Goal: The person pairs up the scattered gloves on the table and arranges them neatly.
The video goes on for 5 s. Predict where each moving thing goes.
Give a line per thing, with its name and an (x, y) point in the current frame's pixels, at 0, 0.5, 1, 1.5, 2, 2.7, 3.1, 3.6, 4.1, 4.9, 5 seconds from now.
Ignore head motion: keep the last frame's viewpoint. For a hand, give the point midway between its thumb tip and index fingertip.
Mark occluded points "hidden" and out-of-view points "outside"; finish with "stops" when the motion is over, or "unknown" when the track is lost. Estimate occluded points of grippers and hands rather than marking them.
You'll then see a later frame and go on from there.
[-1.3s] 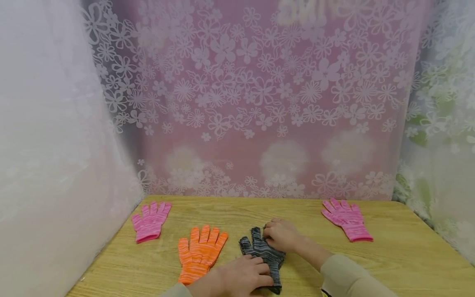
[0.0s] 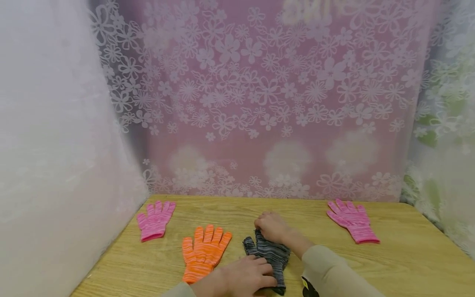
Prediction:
right hand: (263, 227) (262, 227) (262, 240) (263, 240) (252, 239) (251, 239) (249, 241) (253, 249) (255, 243) (281, 235) (282, 234)

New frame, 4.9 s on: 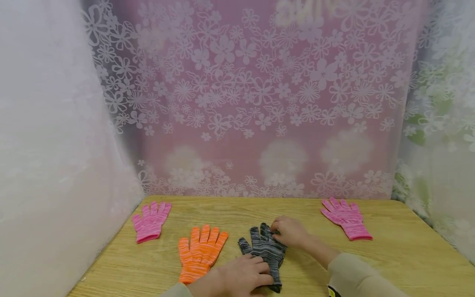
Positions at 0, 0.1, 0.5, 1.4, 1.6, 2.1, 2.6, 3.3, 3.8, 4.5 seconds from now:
right hand: (277, 233) (277, 232) (280, 227) (284, 229) (288, 234) (297, 234) (294, 234) (282, 233) (270, 234) (271, 232)

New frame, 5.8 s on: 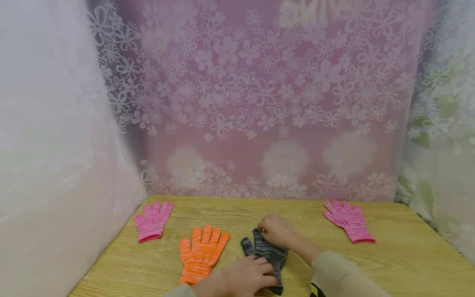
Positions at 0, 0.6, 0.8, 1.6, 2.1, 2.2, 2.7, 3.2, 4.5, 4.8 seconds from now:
right hand: (265, 231) (262, 228) (259, 227) (259, 239) (263, 230) (268, 226) (303, 212) (310, 229) (295, 239) (283, 232)

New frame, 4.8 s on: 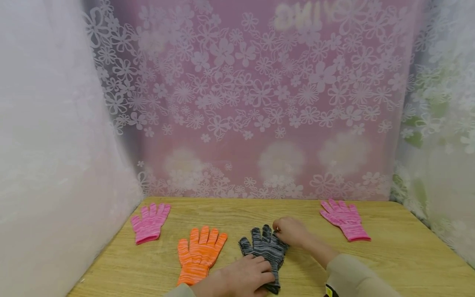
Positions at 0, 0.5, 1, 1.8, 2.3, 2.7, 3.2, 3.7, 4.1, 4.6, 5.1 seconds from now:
right hand: (280, 232) (285, 232) (283, 233) (278, 231) (269, 227) (271, 224) (272, 226) (273, 230) (273, 230) (278, 224) (300, 211)

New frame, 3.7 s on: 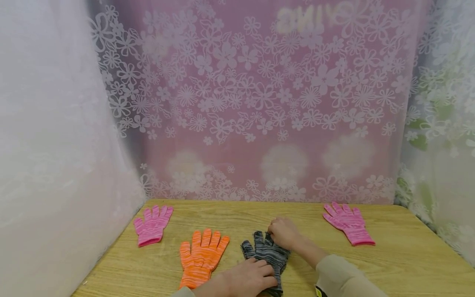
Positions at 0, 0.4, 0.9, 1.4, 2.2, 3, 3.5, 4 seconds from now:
right hand: (275, 233) (276, 233) (281, 227) (303, 214) (337, 211) (355, 233) (354, 236) (354, 227)

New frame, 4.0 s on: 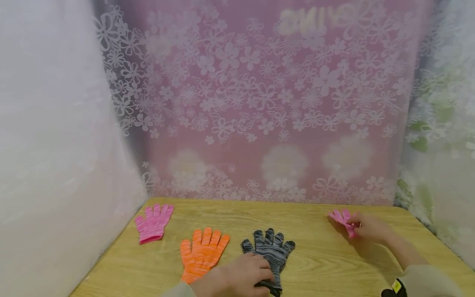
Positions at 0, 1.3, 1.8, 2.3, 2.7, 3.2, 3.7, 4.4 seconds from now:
pink knit glove: (346, 223) (337, 225) (335, 227) (334, 228) (331, 229) (334, 226) (336, 225) (339, 226)
pink knit glove: (154, 224) (154, 224) (154, 224) (154, 220) (154, 218) (161, 209) (178, 191) (208, 181)
left hand: (277, 283) (178, 224) unknown
right hand: (354, 228) (347, 223) (346, 225) (346, 225) (342, 227) (347, 223) (348, 222) (350, 225)

